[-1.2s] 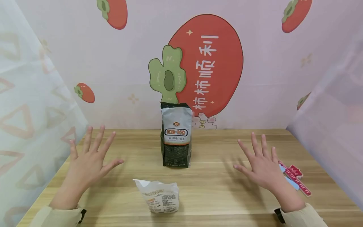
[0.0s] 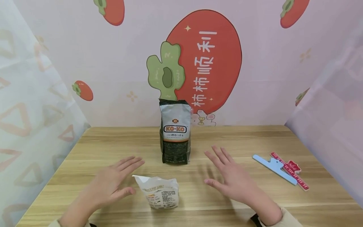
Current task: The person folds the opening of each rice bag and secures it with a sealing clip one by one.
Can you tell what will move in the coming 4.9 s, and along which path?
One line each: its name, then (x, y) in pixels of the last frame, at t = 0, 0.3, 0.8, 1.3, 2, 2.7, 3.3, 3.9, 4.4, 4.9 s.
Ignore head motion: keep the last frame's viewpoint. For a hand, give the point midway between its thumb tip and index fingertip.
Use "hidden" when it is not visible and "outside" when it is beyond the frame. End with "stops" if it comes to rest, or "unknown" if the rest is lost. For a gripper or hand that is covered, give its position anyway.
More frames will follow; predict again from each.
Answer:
small white rice bag: (161, 192) (161, 192) (161, 192) (161, 192) (165, 191) (176, 191) (190, 191) (204, 188) (216, 185) (224, 182)
left hand: (140, 176) (145, 184) (151, 196) (153, 199) (158, 198) (169, 197) (181, 197) (196, 195) (207, 192) (214, 190)
right hand: (205, 166) (191, 177) (175, 192) (168, 196) (172, 199) (183, 199) (196, 198) (210, 197) (222, 193) (230, 190)

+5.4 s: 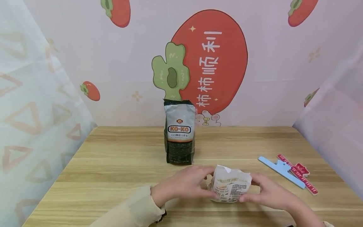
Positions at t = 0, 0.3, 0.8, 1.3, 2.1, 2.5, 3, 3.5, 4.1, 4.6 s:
left hand: (221, 189) (228, 175) (227, 167) stops
right hand: (238, 189) (239, 174) (237, 167) (235, 165) (235, 168) (237, 171) (240, 175) (241, 176) (246, 177) (243, 174)

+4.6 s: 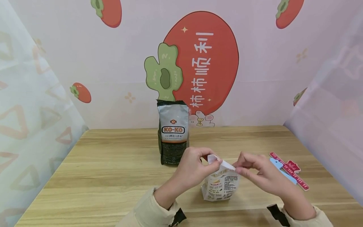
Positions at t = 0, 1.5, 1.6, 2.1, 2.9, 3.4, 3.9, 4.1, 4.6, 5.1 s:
left hand: (221, 163) (227, 167) (226, 165) (225, 166) (222, 168) (222, 168) (221, 167) (221, 168) (219, 168) (218, 171)
right hand: (237, 172) (228, 169) (228, 169) (230, 174) (236, 181) (234, 180) (223, 172) (224, 174) (231, 180) (233, 181)

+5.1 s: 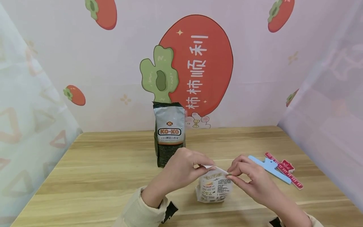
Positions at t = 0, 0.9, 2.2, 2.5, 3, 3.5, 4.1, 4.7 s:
light blue sealing clip: (270, 168) (270, 168) (270, 168) (270, 168) (267, 167) (267, 167) (265, 167) (263, 162)
right hand: (230, 181) (234, 183) (274, 153) (273, 156) (272, 164) (272, 166) (269, 163) (266, 160)

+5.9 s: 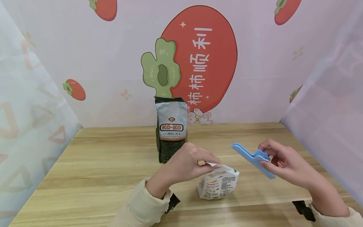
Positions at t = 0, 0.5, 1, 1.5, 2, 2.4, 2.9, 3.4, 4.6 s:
light blue sealing clip: (255, 160) (251, 168) (251, 172) (250, 173) (250, 175) (247, 175) (245, 173) (244, 173) (237, 171)
left hand: (218, 167) (218, 167) (218, 167) (218, 166) (218, 167) (218, 167) (219, 168) (217, 171) (213, 173)
right hand: (261, 160) (258, 170) (260, 175) (261, 176) (261, 178) (256, 178) (252, 173) (250, 176) (243, 173)

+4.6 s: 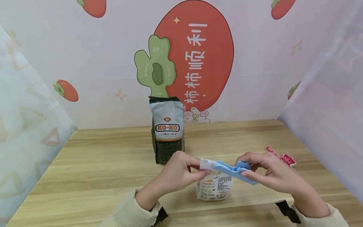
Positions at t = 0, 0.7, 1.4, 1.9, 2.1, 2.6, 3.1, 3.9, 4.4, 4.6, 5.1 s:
small white rice bag: (214, 183) (214, 183) (215, 184) (214, 183) (214, 183) (214, 184) (214, 185) (216, 185) (216, 185) (217, 183) (219, 174)
light blue sealing clip: (235, 172) (230, 169) (222, 167) (218, 166) (217, 165) (216, 165) (217, 167) (217, 168) (217, 167) (218, 165) (222, 154)
left hand: (210, 174) (211, 174) (210, 176) (210, 175) (210, 175) (211, 176) (206, 178) (203, 188) (208, 189) (208, 188) (212, 179)
right hand: (241, 174) (236, 171) (227, 167) (224, 167) (223, 166) (223, 167) (234, 170) (231, 187) (224, 188) (225, 187) (228, 179)

